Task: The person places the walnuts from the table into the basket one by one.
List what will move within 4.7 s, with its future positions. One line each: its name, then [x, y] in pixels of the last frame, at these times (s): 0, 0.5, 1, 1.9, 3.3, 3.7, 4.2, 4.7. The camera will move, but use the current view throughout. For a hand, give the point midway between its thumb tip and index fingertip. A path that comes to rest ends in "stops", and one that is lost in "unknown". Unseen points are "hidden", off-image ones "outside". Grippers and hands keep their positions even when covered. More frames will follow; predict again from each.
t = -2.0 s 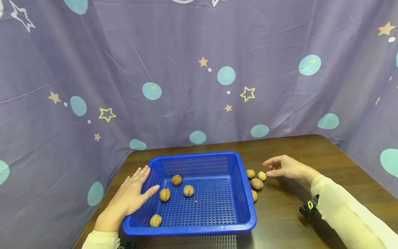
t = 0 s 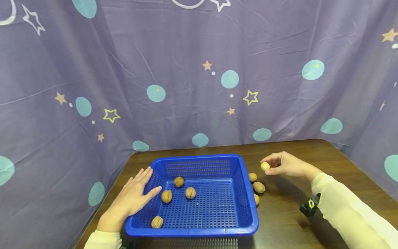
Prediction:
small pale walnut: [265, 166] [255, 158] [229, 153] [190, 177] [183, 196] stops
right hand: [259, 168] [249, 160] [222, 156] [184, 181] [178, 175] [202, 155] [254, 162] [259, 178]

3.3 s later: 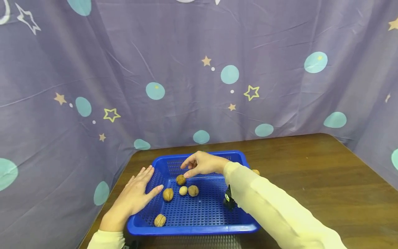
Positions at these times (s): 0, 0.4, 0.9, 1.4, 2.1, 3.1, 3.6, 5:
large tan walnut: [260, 184] [260, 184] [260, 184] [260, 184] [261, 184] [266, 171] [242, 158] [186, 180]
right hand: [178, 173] [202, 153] [255, 159] [261, 176] [255, 185] [259, 174] [236, 161] [179, 183]

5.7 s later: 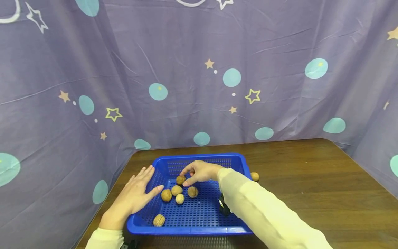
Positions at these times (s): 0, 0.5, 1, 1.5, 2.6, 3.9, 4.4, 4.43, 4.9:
small golden walnut: [254, 177] [254, 177] [254, 177] [254, 177] [254, 177] [228, 148] [195, 163] [193, 165] [191, 177]
right hand: [177, 181] [187, 153] [247, 151] [256, 166] [248, 177] [222, 151] [189, 167] [188, 168] [185, 180]

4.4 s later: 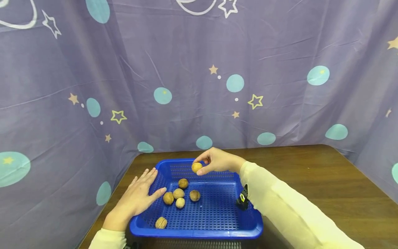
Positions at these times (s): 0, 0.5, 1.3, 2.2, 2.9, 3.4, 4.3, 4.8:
small golden walnut: [197, 167] [193, 180] [187, 190] [202, 182] stops
golden brown walnut: [261, 203] [261, 203] [261, 203] [261, 203] [261, 203] [259, 203] [269, 174] [233, 161]
right hand: [191, 170] [187, 183] [185, 186] [225, 153] [254, 194] [254, 206] [262, 177] [227, 163]

